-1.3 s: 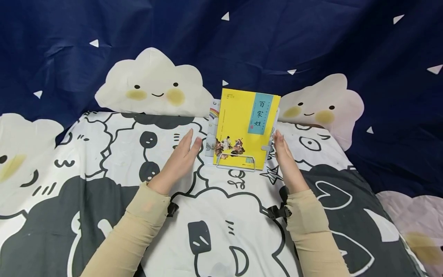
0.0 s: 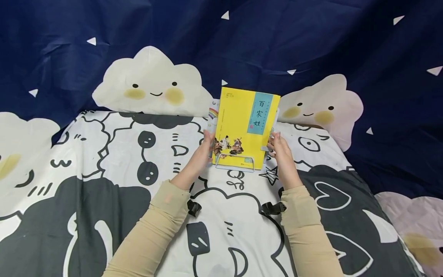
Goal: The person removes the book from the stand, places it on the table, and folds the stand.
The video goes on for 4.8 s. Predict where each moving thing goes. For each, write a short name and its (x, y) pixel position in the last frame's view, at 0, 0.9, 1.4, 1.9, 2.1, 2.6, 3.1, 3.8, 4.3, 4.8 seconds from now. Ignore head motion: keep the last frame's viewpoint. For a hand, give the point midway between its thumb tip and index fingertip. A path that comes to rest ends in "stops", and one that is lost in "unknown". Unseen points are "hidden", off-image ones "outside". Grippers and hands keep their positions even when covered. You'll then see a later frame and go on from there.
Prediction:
yellow book: (244, 129) (239, 120) (241, 114) (233, 114) (230, 116) (220, 122) (207, 129) (191, 140) (178, 146) (170, 153)
left hand: (217, 130) (208, 125) (212, 128) (207, 130) (205, 131) (196, 135) (184, 141) (169, 149) (155, 153) (148, 159)
right hand: (280, 132) (274, 131) (274, 130) (270, 130) (269, 131) (257, 135) (241, 143) (226, 157) (214, 166) (206, 173)

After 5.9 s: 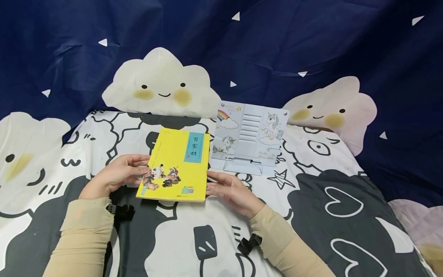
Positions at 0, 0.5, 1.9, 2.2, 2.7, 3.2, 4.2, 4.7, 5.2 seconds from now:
left hand: (157, 164) (154, 164) (170, 132) (180, 125) (198, 123) (215, 126) (224, 129) (225, 129) (228, 131)
right hand: (213, 181) (210, 186) (240, 154) (256, 144) (280, 136) (293, 135) (292, 141) (298, 142) (296, 144)

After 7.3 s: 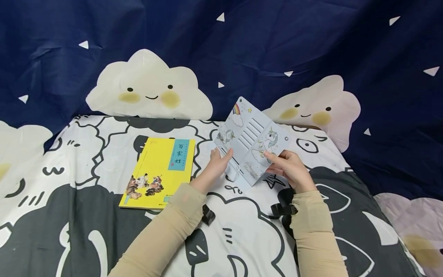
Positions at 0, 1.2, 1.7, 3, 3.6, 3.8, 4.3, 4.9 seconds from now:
pale blue unicorn book stand: (250, 142) (252, 142) (254, 146) (251, 147) (241, 146) (238, 148) stops
right hand: (270, 154) (260, 161) (257, 170) (255, 162) (240, 159) (236, 162) (241, 162) (257, 165)

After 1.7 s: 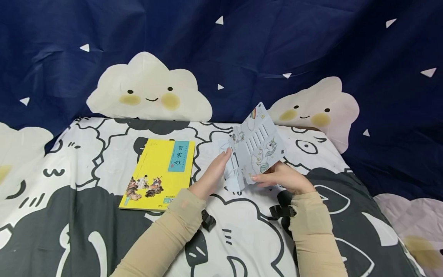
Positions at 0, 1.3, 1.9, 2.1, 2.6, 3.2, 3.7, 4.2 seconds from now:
pale blue unicorn book stand: (253, 147) (250, 148) (241, 147) (237, 149) stops
right hand: (256, 170) (254, 163) (239, 160) (235, 163) (241, 163) (257, 166) (254, 175) (255, 165)

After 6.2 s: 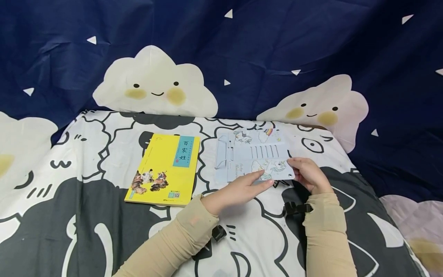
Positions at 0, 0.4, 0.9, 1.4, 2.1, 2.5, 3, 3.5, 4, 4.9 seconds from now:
left hand: (273, 175) (272, 177) (270, 176) (262, 164) (228, 141) (218, 143) (227, 155) (234, 160) (237, 163) (241, 170)

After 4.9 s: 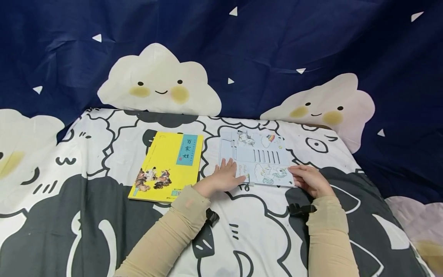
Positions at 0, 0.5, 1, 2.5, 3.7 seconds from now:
left hand: (245, 169) (250, 170) (255, 172) (249, 171) unknown
right hand: (291, 169) (291, 169) (292, 169) (297, 153) unknown

